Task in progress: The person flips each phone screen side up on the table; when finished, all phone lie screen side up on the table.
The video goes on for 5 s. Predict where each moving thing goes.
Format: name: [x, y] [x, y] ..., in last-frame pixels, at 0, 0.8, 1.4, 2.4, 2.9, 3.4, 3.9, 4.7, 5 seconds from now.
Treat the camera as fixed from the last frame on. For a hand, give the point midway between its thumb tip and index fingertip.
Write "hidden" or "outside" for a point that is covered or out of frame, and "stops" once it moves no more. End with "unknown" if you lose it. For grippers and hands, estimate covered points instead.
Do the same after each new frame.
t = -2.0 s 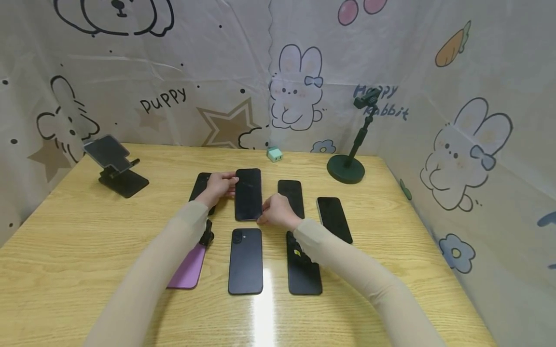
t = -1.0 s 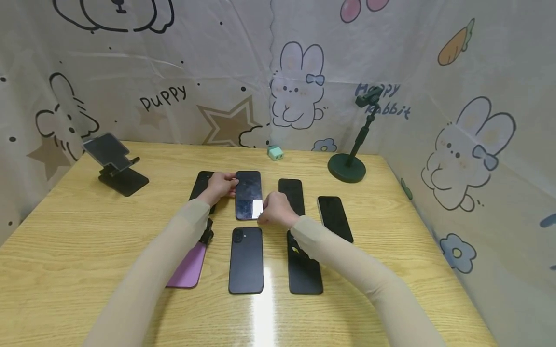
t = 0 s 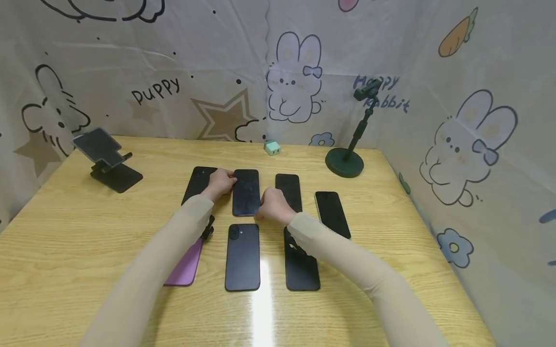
left hand: [236, 176] [239, 178] [238, 183] [235, 185] [225, 174] [206, 169] stops
right hand: [260, 214] [260, 213] [259, 214] [261, 213] [250, 207] [223, 208] [222, 214] [214, 212] [213, 208]

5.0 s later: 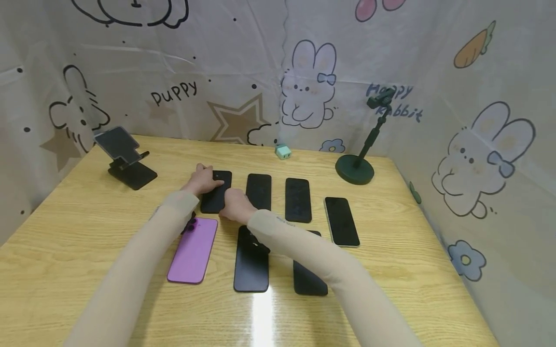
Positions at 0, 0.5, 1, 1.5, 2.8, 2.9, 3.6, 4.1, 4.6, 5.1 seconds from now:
left hand: [220, 173] [216, 176] [212, 177] [205, 175] [212, 170] [212, 170] [214, 165] [212, 162] [215, 159] [211, 155]
right hand: [225, 209] [224, 208] [224, 209] [225, 209] [215, 208] [214, 208] [217, 207] [217, 210] [218, 210] [215, 202]

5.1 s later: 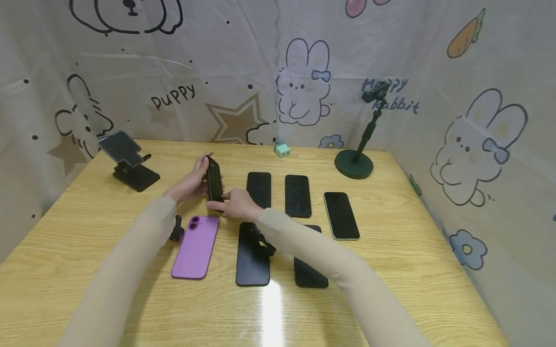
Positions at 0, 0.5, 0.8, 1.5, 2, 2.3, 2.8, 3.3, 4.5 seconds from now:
left hand: [210, 155] [206, 157] [204, 159] [201, 166] [201, 169] [202, 170] [204, 170] [205, 172] [208, 176]
right hand: [215, 201] [214, 201] [215, 200] [217, 192] [224, 193] [225, 194] [224, 201] [223, 204] [221, 209]

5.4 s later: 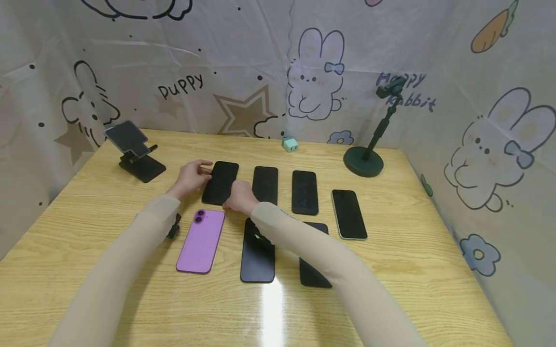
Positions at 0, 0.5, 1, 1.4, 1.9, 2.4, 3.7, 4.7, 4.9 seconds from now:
dark grey phone: [313, 275] [313, 275] [313, 275] [313, 275] [313, 275] [313, 275] [313, 275] [321, 245] [321, 245]
left hand: [213, 170] [212, 173] [211, 174] [212, 174] [213, 173] [261, 176] [306, 225] [307, 231] [307, 231]
right hand: [227, 202] [227, 203] [227, 202] [227, 202] [237, 204] [294, 212] [324, 264] [317, 266] [316, 265]

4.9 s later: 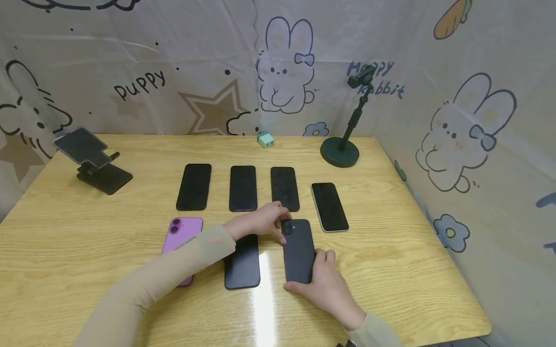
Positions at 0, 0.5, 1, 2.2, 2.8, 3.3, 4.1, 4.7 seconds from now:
left hand: [288, 229] [288, 230] [287, 231] [290, 231] [292, 230] [300, 228] [294, 224] [291, 227]

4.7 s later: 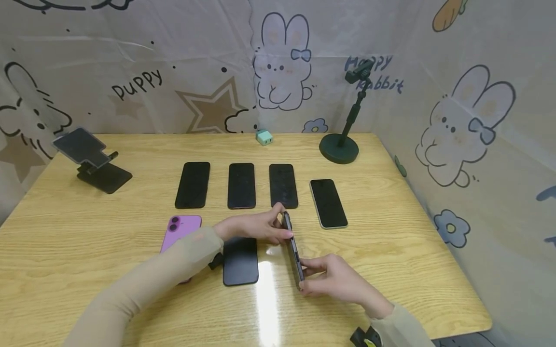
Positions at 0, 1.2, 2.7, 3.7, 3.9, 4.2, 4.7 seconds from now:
right hand: [298, 269] [307, 260] stops

